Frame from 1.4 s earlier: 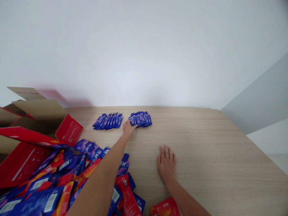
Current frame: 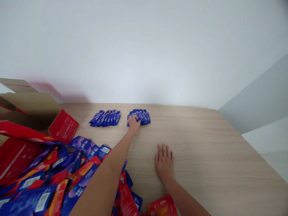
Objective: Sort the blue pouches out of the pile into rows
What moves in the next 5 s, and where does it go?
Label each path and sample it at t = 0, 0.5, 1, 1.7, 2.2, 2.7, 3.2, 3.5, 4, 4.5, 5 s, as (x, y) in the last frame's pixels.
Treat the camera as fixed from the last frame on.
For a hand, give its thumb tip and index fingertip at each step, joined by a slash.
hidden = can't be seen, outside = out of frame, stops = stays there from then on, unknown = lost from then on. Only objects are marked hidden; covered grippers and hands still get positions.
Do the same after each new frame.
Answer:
blue pouch: (83, 144) (83, 144) (83, 144) (83, 144) (83, 144) (91, 147) (116, 161) (143, 177) outside outside outside
left hand: (138, 121)/(138, 119) (137, 117)/(134, 113) (141, 120)/(140, 117) (139, 120)/(138, 116) (102, 137)/(99, 130) (107, 149)/(101, 142) (136, 175)/(125, 160) (161, 211)/(151, 177) outside unknown

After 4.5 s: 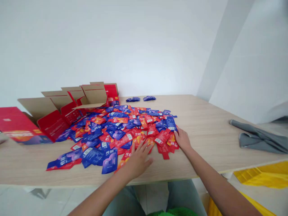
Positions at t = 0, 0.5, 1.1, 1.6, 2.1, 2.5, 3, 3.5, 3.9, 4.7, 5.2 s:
blue pouch: (171, 123) (178, 126) (183, 127) (187, 125) (188, 119) (186, 115) (170, 131) (162, 132) hidden hidden hidden
bunch of blue pouches: hidden hidden hidden hidden (159, 125) (163, 125) (162, 128) (161, 131) (161, 132) (166, 132) (162, 129)
left hand: (153, 159)/(153, 145) (135, 149)/(139, 140) (153, 123)/(153, 119) (157, 111)/(159, 110) (160, 125)/(159, 122) (163, 129)/(161, 126) (159, 122)/(159, 124) (162, 123)/(165, 123) (163, 124)/(169, 129) (168, 135)/(173, 135) (164, 132)/(170, 131)
right hand: (176, 130)/(176, 127) (173, 131)/(172, 130) (174, 129)/(175, 125) (180, 131)/(178, 127) (189, 125)/(186, 124) (185, 118)/(187, 117) (167, 127)/(168, 129) (164, 126)/(165, 130) (164, 122)/(166, 124) (169, 119)/(169, 126) (174, 116)/(171, 123)

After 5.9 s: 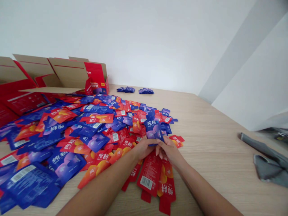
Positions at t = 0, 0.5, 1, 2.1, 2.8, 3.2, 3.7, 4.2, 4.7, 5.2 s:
bunch of blue pouches: (153, 130) (154, 129) (144, 129) (147, 133) (148, 133) (148, 133) (147, 135) (147, 135) (158, 149) (160, 151)
blue pouch: hidden (165, 128) (165, 128) (165, 128) (165, 128) (165, 128) (164, 129) (173, 131) (193, 150) (193, 150)
left hand: (159, 140)/(163, 140) (158, 144)/(162, 135) (147, 129)/(151, 125) (146, 126)/(152, 129) (151, 131)/(154, 131) (150, 131)/(154, 131) (151, 133)/(155, 132) (151, 133)/(155, 133) (166, 153)/(167, 147) (166, 156)/(169, 149)
right hand: (156, 139)/(156, 144) (156, 140)/(155, 143) (161, 135)/(164, 143) (156, 144)/(147, 136) (148, 144)/(153, 126) (153, 146)/(152, 130) (162, 134)/(159, 131) (183, 129)/(179, 127) (162, 136)/(165, 135) (168, 132)/(172, 140)

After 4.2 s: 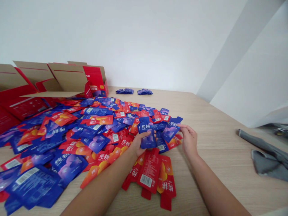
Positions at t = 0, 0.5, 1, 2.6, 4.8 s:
bunch of blue pouches: (147, 134) (157, 148) (159, 150) (150, 137) (148, 136)
blue pouch: (171, 130) (190, 147) (190, 147) (180, 150) (150, 141)
left hand: (150, 133)/(154, 132) (165, 151)/(166, 145) (165, 154)/(167, 147) (155, 133)/(157, 133) unknown
right hand: (181, 128)/(177, 126) (161, 135)/(164, 134) (166, 131)/(170, 139) (185, 131)/(183, 124) (150, 143)/(151, 133)

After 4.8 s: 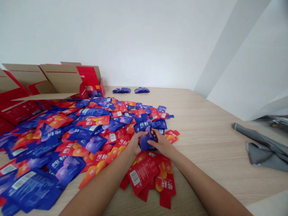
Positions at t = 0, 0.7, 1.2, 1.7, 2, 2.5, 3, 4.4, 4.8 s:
bunch of blue pouches: (145, 134) (147, 135) (146, 134) (145, 137) (146, 136) (146, 134) (146, 135) (146, 143) (142, 136)
blue pouch: (160, 125) (160, 125) (160, 125) (166, 124) (170, 117) (149, 135) hidden hidden hidden
right hand: (148, 141)/(148, 131) (153, 133)/(151, 135) (165, 125)/(165, 125) (173, 124)/(172, 129) (176, 121)/(175, 126) (152, 135)/(154, 138) (149, 142)/(151, 140) (171, 122)/(168, 129) (157, 134)/(161, 138)

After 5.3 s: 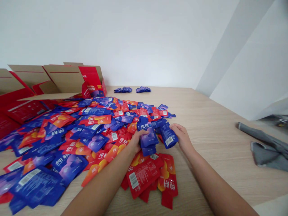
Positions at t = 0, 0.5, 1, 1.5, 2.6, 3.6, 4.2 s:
bunch of blue pouches: (148, 137) (152, 140) (157, 144) (148, 132) (151, 137) (156, 135) (155, 135)
blue pouch: (168, 136) (159, 144) (161, 148) hidden hidden hidden hidden
left hand: (148, 133)/(151, 131) (155, 131)/(154, 130) (156, 139)/(156, 132) (145, 129)/(144, 128) (149, 129)/(150, 129) (152, 128)/(150, 126) (149, 132)/(148, 130)
right hand: (169, 126)/(171, 132) (157, 132)/(155, 131) (161, 127)/(160, 130) (152, 137)/(154, 137) (152, 137)/(156, 135) (161, 130)/(161, 128) (159, 132)/(161, 129)

